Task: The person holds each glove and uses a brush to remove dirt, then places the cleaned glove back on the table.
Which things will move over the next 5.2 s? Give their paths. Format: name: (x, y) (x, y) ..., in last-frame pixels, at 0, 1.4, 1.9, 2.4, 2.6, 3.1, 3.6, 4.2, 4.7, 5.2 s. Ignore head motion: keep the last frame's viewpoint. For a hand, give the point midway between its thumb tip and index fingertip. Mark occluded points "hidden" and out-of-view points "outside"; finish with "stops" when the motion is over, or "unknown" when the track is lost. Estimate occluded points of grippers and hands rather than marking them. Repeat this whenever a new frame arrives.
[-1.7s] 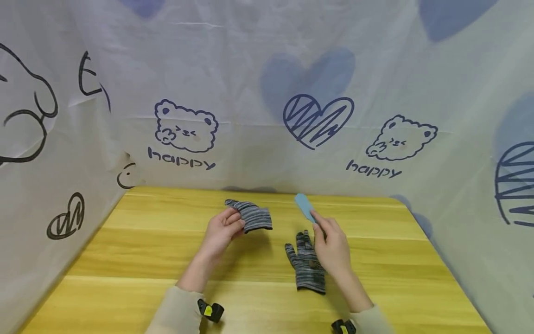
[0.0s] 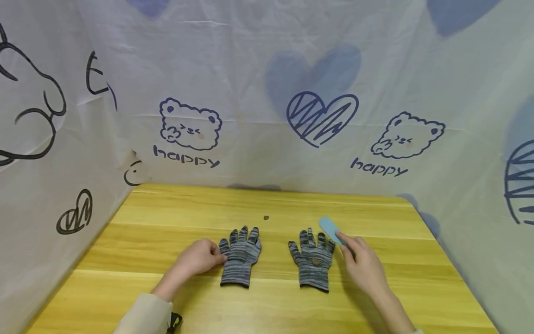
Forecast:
light blue cleaning brush: (335, 236) (348, 231) (356, 235) (357, 236) (356, 237) (356, 236) (355, 237) stops
left hand: (222, 256) (251, 237) (288, 243) (299, 257) (300, 260) (299, 263) (296, 255) (293, 251) stops
right hand: (333, 236) (343, 232) (351, 236) (352, 238) (352, 238) (352, 237) (351, 238) stops

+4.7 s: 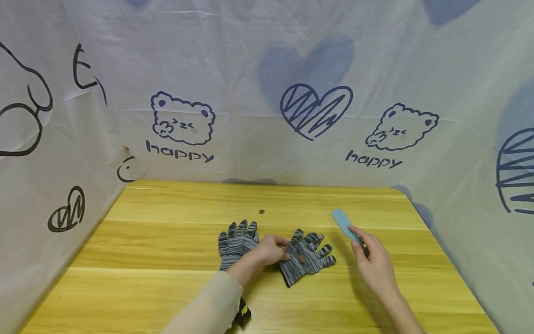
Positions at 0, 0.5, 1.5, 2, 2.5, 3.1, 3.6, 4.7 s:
gray striped knit glove: (303, 257) (302, 254) (281, 231) (276, 223) (273, 220) (274, 223) (271, 219) (269, 219)
light blue cleaning brush: (349, 229) (346, 229) (309, 229) (295, 219) (289, 214) (292, 214) (298, 205) (295, 207)
left hand: (288, 246) (286, 245) (268, 224) (266, 218) (266, 213) (258, 212) stops
right hand: (345, 230) (342, 231) (307, 230) (295, 221) (289, 214) (292, 213) (297, 207) (295, 208)

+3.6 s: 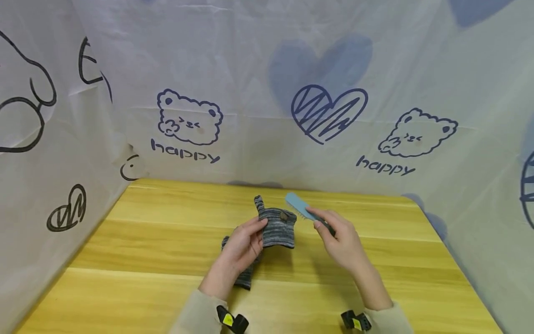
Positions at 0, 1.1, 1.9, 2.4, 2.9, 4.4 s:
light blue cleaning brush: (307, 212) (304, 214) (305, 215) (295, 222) (302, 217) (298, 216)
right hand: (306, 214) (303, 215) (305, 215) (296, 220) stops

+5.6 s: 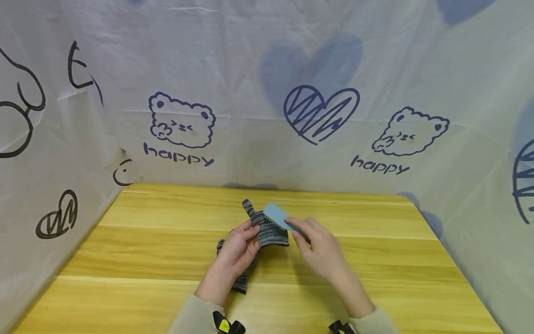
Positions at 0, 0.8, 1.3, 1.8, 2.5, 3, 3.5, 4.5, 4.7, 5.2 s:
gray striped knit glove: (269, 228) (267, 223) (267, 218) (265, 219) (263, 218) (264, 215) (264, 220) (265, 217) (266, 218) (272, 222)
light blue cleaning brush: (285, 222) (286, 221) (298, 212) (276, 225) (281, 221) (288, 216) (280, 221) (299, 211) (304, 207) (295, 210)
right hand: (286, 223) (288, 222) (298, 215) (279, 226) (283, 222) (290, 217) (283, 222) (299, 214) (303, 209) (280, 226)

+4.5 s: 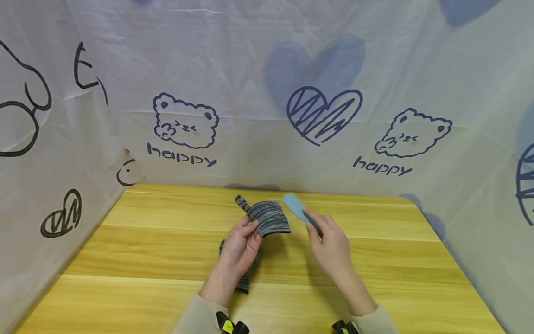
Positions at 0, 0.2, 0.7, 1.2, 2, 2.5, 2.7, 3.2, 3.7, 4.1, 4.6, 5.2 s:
gray striped knit glove: (268, 217) (269, 218) (275, 223) (275, 227) (276, 226) (278, 219) (285, 213) (287, 210) (282, 213) (282, 218) (281, 222) (268, 216)
light blue cleaning brush: (301, 212) (307, 208) (297, 211) (285, 220) (285, 223) (291, 218) (299, 212) (306, 207) (304, 209) (304, 212) (300, 215) (302, 210)
left hand: (256, 214) (257, 214) (263, 217) (264, 219) (267, 222) (273, 221) (274, 220) (281, 226) (276, 225) (274, 222) (268, 225) (256, 217)
right hand: (302, 214) (305, 210) (283, 226) (274, 236) (278, 236) (286, 225) (293, 220) (300, 215) (298, 216) (297, 218) (293, 223) (301, 211)

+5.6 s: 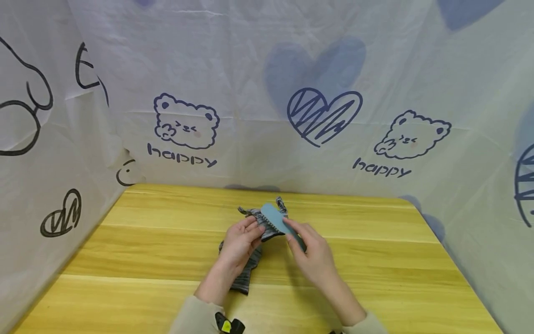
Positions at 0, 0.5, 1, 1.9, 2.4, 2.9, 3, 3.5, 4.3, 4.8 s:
light blue cleaning brush: (281, 224) (281, 226) (286, 223) (293, 218) (282, 224) (287, 222) (288, 222) (292, 221) (286, 222) (286, 223)
right hand: (283, 224) (283, 226) (287, 224) (292, 219) (284, 225) (287, 223) (288, 223) (293, 221) (287, 223) (287, 224)

